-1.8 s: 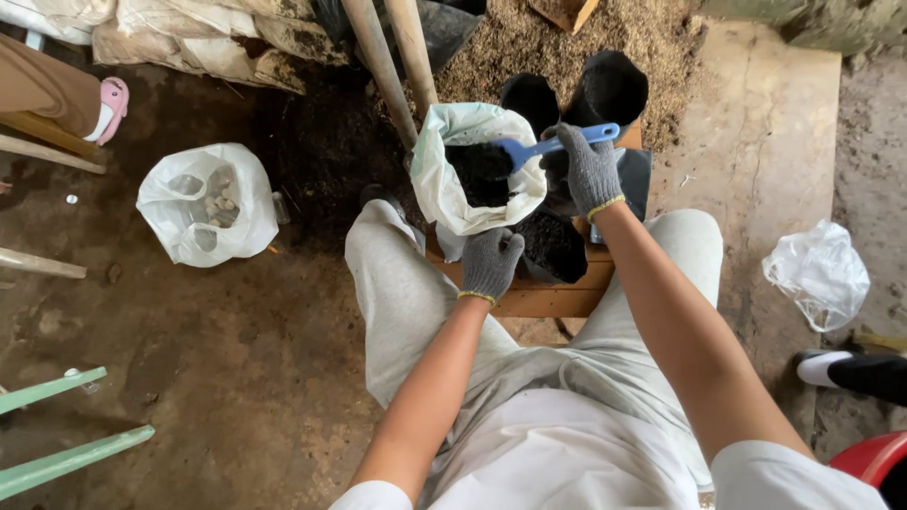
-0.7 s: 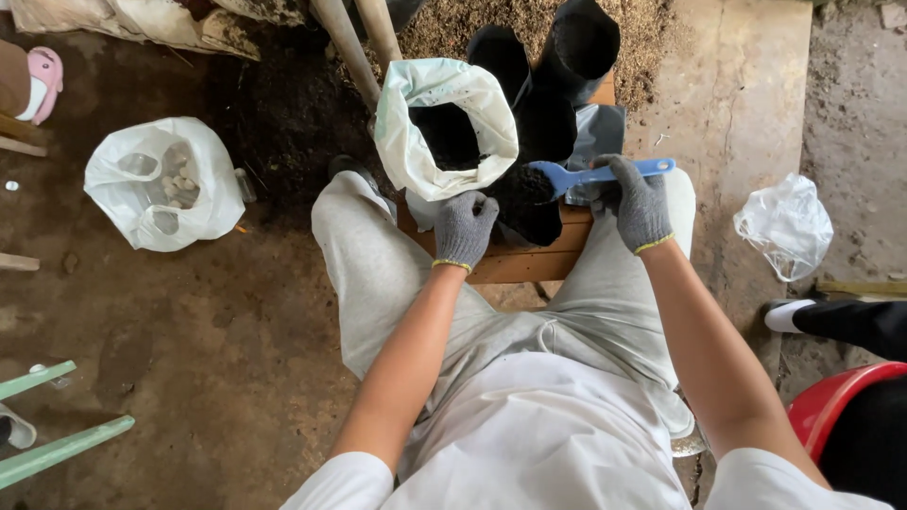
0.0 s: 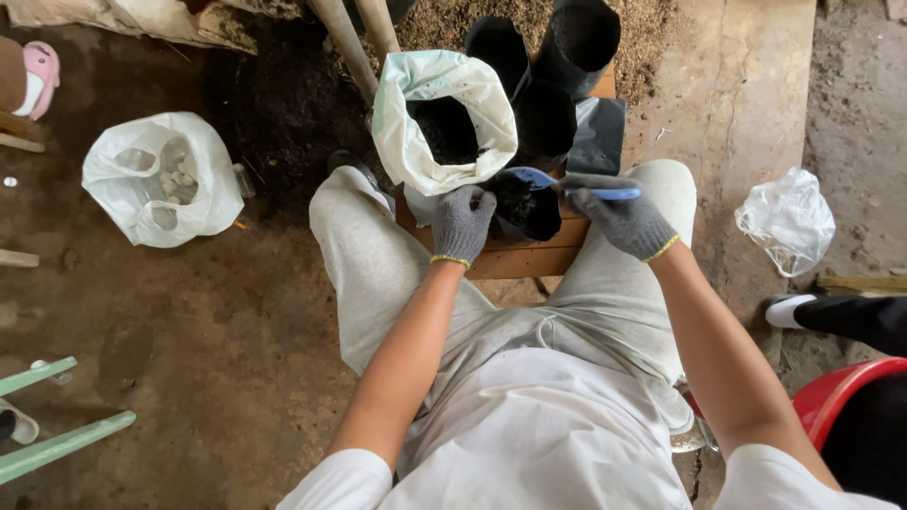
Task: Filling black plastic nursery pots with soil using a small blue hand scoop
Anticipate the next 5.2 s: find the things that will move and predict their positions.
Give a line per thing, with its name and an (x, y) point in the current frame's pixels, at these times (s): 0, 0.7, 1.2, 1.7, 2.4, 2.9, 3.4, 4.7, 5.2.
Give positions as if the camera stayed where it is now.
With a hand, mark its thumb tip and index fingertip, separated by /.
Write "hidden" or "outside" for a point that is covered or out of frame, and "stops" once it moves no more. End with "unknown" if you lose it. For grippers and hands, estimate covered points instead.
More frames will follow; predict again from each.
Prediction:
small blue hand scoop: (564, 187) (570, 193) (581, 198) (575, 204) (585, 197) (580, 187) (578, 187) (577, 200) (559, 141)
left hand: (493, 195)/(487, 203) (494, 194)/(489, 202) (492, 192)/(487, 202) (504, 192)/(487, 201) (496, 198)/(487, 201) (495, 195)/(486, 201) (496, 198)/(487, 201) (490, 189)/(483, 205) (465, 165)/(460, 181)
right hand: (566, 194)/(559, 180) (566, 181)/(570, 177) (583, 183)/(580, 185) (573, 186)/(571, 184) (588, 177)/(588, 177) (581, 168)/(577, 171) (571, 178)/(568, 174) (564, 192)/(565, 189) (569, 124)/(565, 129)

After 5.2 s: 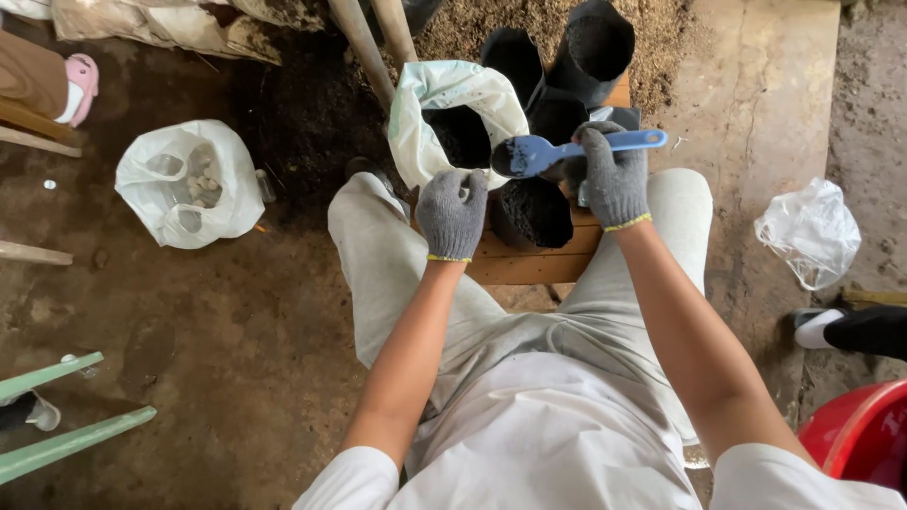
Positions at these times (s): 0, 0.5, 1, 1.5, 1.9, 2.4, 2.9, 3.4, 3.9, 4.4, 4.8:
small blue hand scoop: (570, 149) (493, 125) (490, 134) (497, 132) (526, 117) (584, 141) (585, 202) (598, 194) (593, 217) (599, 220) (598, 213)
left hand: (478, 171)/(472, 187) (432, 144)/(426, 155) (430, 155)/(426, 157) (430, 158)/(430, 158) (437, 157)/(435, 158) (493, 167)/(489, 169) (515, 197)/(509, 199) (511, 197)/(506, 202) (512, 205)/(507, 202) stops
right hand: (580, 132)/(576, 137) (487, 121)/(485, 119) (483, 118)/(483, 138) (489, 114)/(489, 123) (533, 99)/(524, 106) (610, 122)/(596, 131) (586, 199)/(582, 188) (597, 195)/(590, 188) (588, 211)/(585, 206) (602, 202)/(595, 208) (591, 200)/(586, 199)

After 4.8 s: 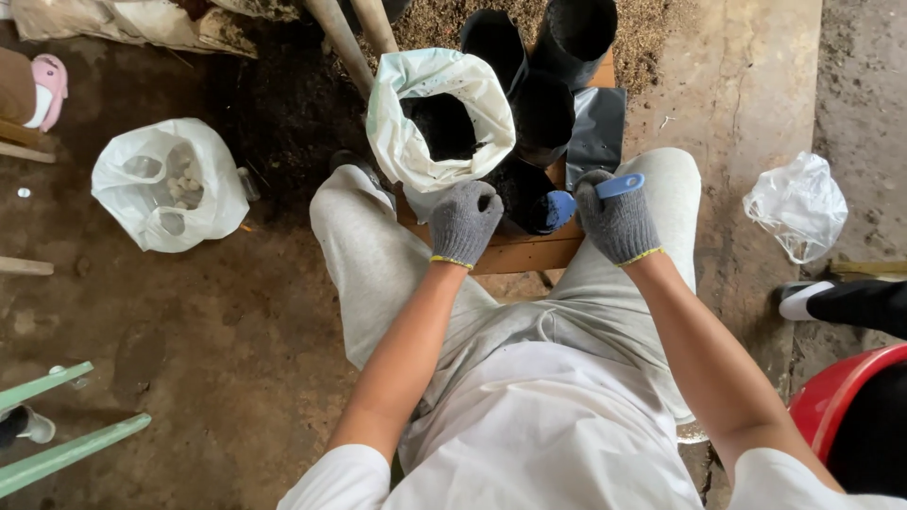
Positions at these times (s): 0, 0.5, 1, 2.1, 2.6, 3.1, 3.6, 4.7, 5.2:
small blue hand scoop: (584, 198) (581, 189) (584, 195) (562, 177) (561, 180) (573, 180) (583, 191) (578, 193) (588, 199)
right hand: (577, 186)/(572, 185) (575, 180)/(570, 184) (584, 180)/(578, 180) (560, 163)/(553, 169) (560, 162)/(552, 167) (572, 168)/(566, 168) (574, 176)/(571, 189) (579, 181)/(576, 184) (587, 183)/(582, 189)

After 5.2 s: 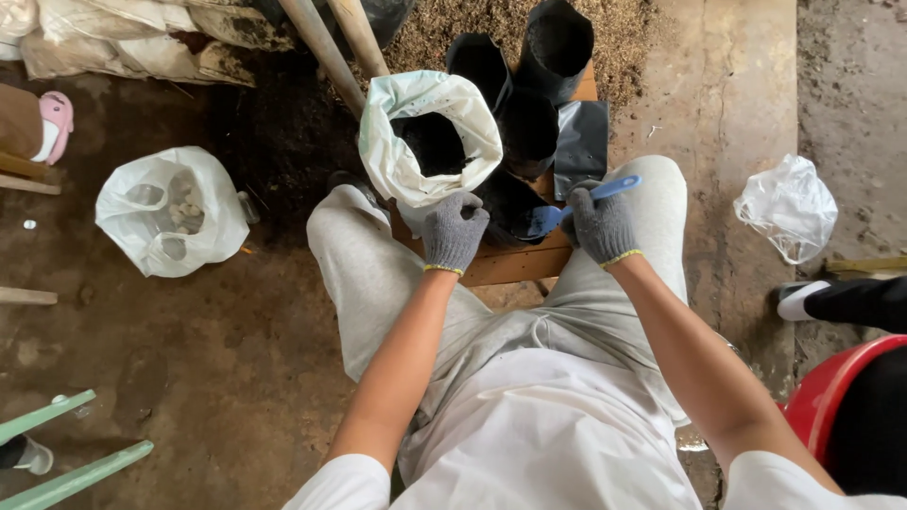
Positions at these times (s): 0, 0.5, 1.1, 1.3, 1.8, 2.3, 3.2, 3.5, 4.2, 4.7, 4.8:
small blue hand scoop: (574, 207) (569, 190) (543, 186) (556, 187) (559, 206) (559, 201) (505, 145) (472, 134) (483, 141) (473, 154) (473, 154)
left hand: (481, 208)/(479, 203) (480, 209)/(479, 204) (478, 207)/(477, 201) (476, 205)/(477, 200) (476, 201)/(474, 197) (489, 204)/(476, 198) (476, 192)/(471, 190) (474, 189)/(469, 184) (480, 188)/(476, 185) (506, 208)/(496, 195) (507, 211)/(496, 197)
right hand: (572, 191)/(568, 198) (559, 179)/(557, 180) (550, 166)/(543, 176) (554, 171)/(550, 174) (555, 199)/(551, 201) (566, 181)/(560, 185) (503, 135)/(500, 137) (460, 132)/(460, 128) (521, 132)/(525, 120) (540, 175)/(541, 158) (538, 186)/(537, 167)

